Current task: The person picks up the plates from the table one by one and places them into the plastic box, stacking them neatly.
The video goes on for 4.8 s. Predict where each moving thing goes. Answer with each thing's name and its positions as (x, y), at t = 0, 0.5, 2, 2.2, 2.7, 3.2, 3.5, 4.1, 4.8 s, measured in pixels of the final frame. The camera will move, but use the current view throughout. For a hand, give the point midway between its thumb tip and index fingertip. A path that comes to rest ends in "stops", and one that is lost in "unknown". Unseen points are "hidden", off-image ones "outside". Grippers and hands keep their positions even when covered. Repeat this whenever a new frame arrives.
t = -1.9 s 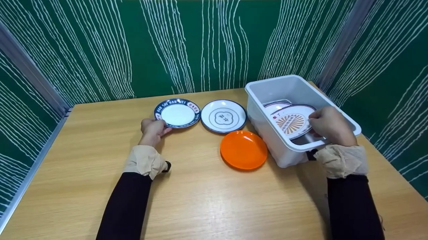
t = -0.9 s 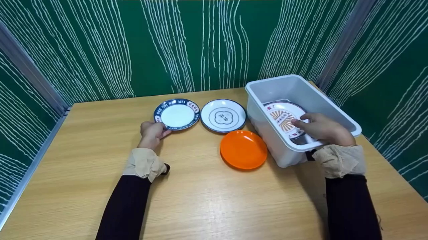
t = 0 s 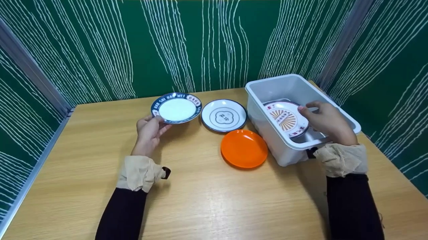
white plate with blue lettered rim: (177, 109) (189, 104) (234, 109) (233, 110) (247, 103) (297, 83) (310, 84) (301, 97) (293, 111)
left hand: (169, 115) (177, 110) (211, 117) (211, 117) (218, 117) (220, 125) (221, 133) (229, 141) (235, 147)
right hand: (310, 105) (313, 102) (275, 98) (274, 99) (288, 93) (341, 80) (352, 80) (333, 92) (319, 100)

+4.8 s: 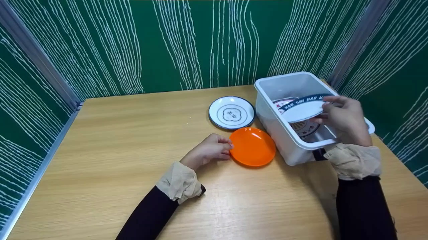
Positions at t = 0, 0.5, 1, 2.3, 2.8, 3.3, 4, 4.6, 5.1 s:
white plate with blue lettered rim: (304, 109) (303, 114) (299, 115) (294, 118) (289, 103) stops
orange plate: (251, 147) (251, 147) (251, 147) (251, 148) (246, 147) (246, 134) (248, 113) (274, 110) (305, 100)
left hand: (243, 145) (243, 145) (243, 146) (241, 148) (235, 141) (232, 126) (227, 111) (223, 108) (220, 110)
right hand: (332, 99) (323, 107) (321, 102) (312, 106) (321, 96) (319, 94) (286, 95) (310, 96) (339, 91)

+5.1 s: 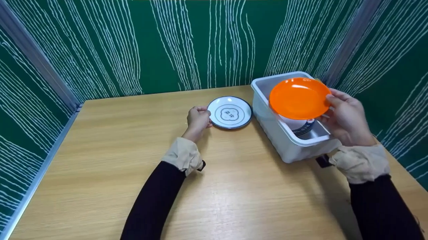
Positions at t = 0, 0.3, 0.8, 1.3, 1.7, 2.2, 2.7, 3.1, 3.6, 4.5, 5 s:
orange plate: (300, 99) (305, 100) (295, 109) (293, 115) (291, 116) (290, 117) (290, 118) (292, 118) (294, 112) stops
white plate with flower outline: (229, 113) (229, 113) (229, 112) (225, 114) (223, 114) (222, 117) (225, 119) (225, 119) (227, 110) (246, 109) (252, 111)
left hand: (218, 110) (220, 116) (218, 118) (215, 117) (214, 113) (214, 114) (216, 115) (216, 114) (215, 108) (224, 111) (227, 113)
right hand: (332, 89) (332, 89) (320, 96) (316, 105) (314, 103) (314, 102) (312, 103) (311, 104) (307, 100) (280, 94) (288, 97)

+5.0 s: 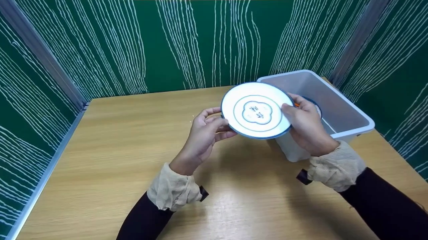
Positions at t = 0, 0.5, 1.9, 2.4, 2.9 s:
white plate with flower outline: (257, 111) (288, 98) (302, 110) (302, 113) hidden
left hand: (232, 113) (228, 111) (281, 121) (293, 120) unknown
right hand: (293, 96) (325, 89) (331, 98) (325, 99) unknown

